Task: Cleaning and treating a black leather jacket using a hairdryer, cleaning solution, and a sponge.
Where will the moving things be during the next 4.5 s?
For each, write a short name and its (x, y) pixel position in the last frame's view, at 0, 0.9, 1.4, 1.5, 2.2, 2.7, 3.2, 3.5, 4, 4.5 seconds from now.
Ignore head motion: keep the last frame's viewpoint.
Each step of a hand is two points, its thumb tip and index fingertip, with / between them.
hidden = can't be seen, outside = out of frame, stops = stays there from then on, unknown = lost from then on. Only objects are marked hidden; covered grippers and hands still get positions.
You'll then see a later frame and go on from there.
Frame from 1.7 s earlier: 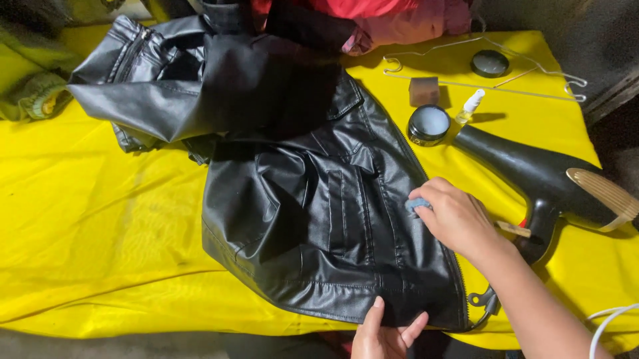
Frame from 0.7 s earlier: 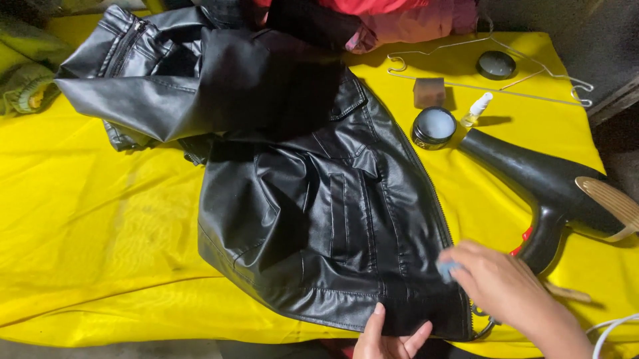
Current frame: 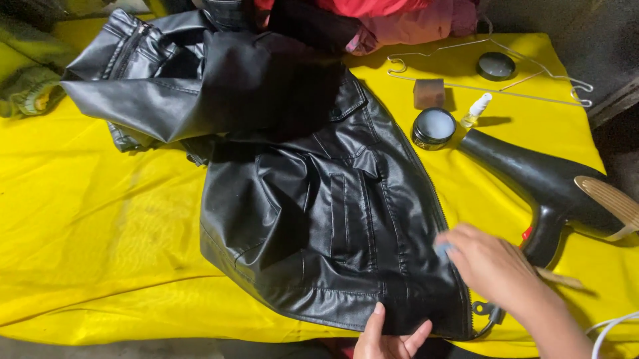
wooden-handled brush with blue head: (443, 249) (455, 294) (414, 270) (429, 240) (459, 285) (435, 302) (419, 323) (425, 310) (431, 307) (447, 278)
left hand: (391, 321)/(386, 309) (382, 301)/(402, 291) (380, 299)/(402, 288) (379, 300)/(402, 290) (381, 299)/(405, 289) (384, 303)/(410, 291) (383, 303)/(406, 291) stops
right hand: (450, 250)/(438, 246) (455, 291)/(441, 289) (425, 266)/(409, 259) (433, 242)/(425, 230) (461, 289)/(453, 275) (441, 303)/(429, 298) (427, 323)/(412, 317) (436, 307)/(417, 304) (438, 306)/(423, 306) (456, 280)/(442, 271)

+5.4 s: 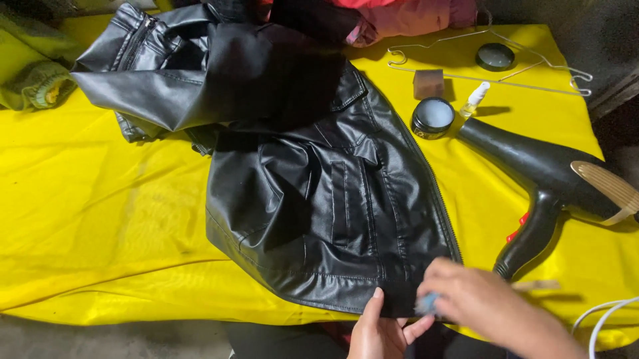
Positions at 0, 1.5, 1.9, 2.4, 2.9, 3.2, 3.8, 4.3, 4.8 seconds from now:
wooden-handled brush with blue head: (427, 304) (418, 306) (415, 303) (420, 292) (419, 292) (476, 278) (414, 303) (430, 301) (413, 276)
left hand: (381, 287)/(406, 278) (381, 286)/(411, 291) (380, 286)/(406, 286) (378, 287)/(399, 278) (380, 286)/(404, 280) (378, 288)/(396, 277) (381, 289)/(404, 278) (382, 288)/(409, 281) (384, 292)/(403, 282)
right hand: (433, 304)/(421, 300) (428, 305)/(412, 294) (425, 302)/(409, 291) (429, 292)/(414, 281) (429, 293)/(416, 279) (484, 282)/(472, 265) (423, 303)/(405, 292) (438, 302)/(421, 289) (422, 273)/(412, 266)

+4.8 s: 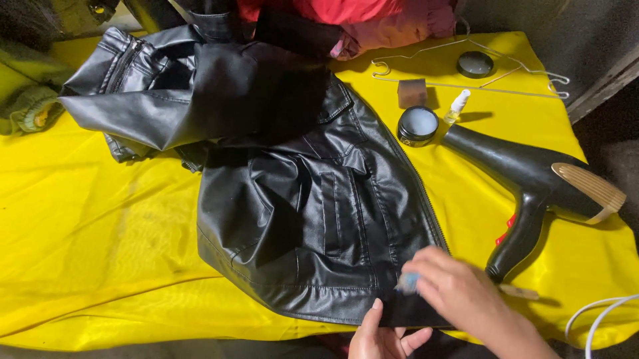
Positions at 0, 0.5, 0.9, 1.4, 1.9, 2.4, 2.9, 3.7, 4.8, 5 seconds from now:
wooden-handled brush with blue head: (408, 282) (425, 284) (430, 290) (416, 312) (449, 291) (419, 308) (416, 308) stops
right hand: (418, 279)/(407, 272) (430, 280)/(421, 277) (434, 291)/(422, 282) (424, 314)/(410, 301) (457, 292)/(444, 277) (427, 308)/(411, 293) (423, 310)/(408, 295) (423, 311)/(406, 296) stops

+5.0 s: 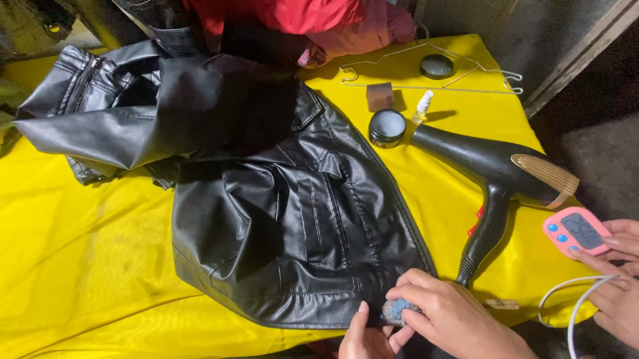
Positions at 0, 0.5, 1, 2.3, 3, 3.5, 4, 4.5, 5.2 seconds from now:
wooden-handled brush with blue head: (398, 310) (400, 310) (422, 298) (424, 210) (428, 219) (360, 198) (372, 177) (394, 208) (370, 200)
left hand: (368, 302)/(385, 290) (369, 303)/(385, 293) (368, 305)/(385, 292) (367, 305)/(382, 289) (369, 308)/(382, 291) (371, 303)/(389, 292) (336, 322)/(334, 308) (340, 305)/(375, 317) (374, 311)/(399, 320)
right hand: (405, 309)/(390, 298) (408, 309)/(392, 296) (426, 300)/(411, 287) (426, 215)/(424, 191) (430, 224)/(428, 209) (366, 196)/(358, 188) (376, 181)/(366, 169) (401, 207)/(393, 210) (377, 204)/(376, 206)

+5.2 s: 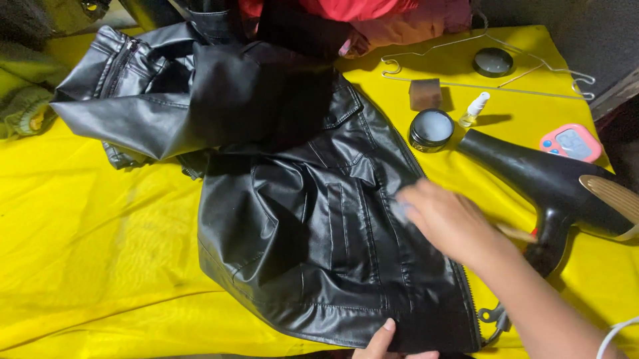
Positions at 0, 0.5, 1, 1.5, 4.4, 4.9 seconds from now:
wooden-handled brush with blue head: (401, 209) (391, 265) (416, 280) (432, 294) (422, 238) (611, 289)
left hand: (394, 323)/(419, 335) (422, 333)/(390, 318) (404, 334)/(398, 313) (393, 318)/(411, 311) (419, 354)/(377, 318) unknown
right hand: (410, 215)/(408, 216) (398, 259)/(392, 258) (419, 278)/(413, 276) (440, 290)/(436, 288) (440, 242)/(431, 239) (612, 287)/(607, 247)

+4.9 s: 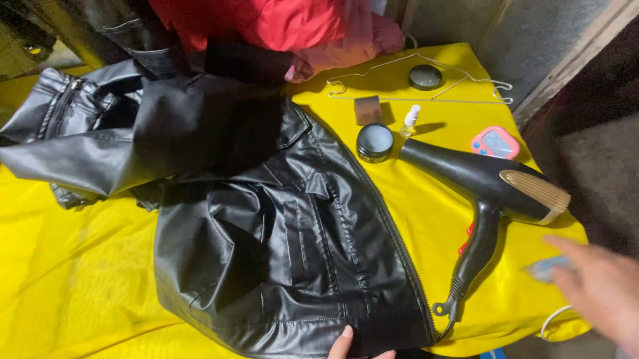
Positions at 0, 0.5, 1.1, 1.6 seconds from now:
wooden-handled brush with blue head: (548, 268) (361, 185) (399, 283) (416, 314)
right hand: (548, 266)/(540, 231) (365, 186)/(360, 176) (408, 277)/(400, 276) (425, 306)/(413, 308)

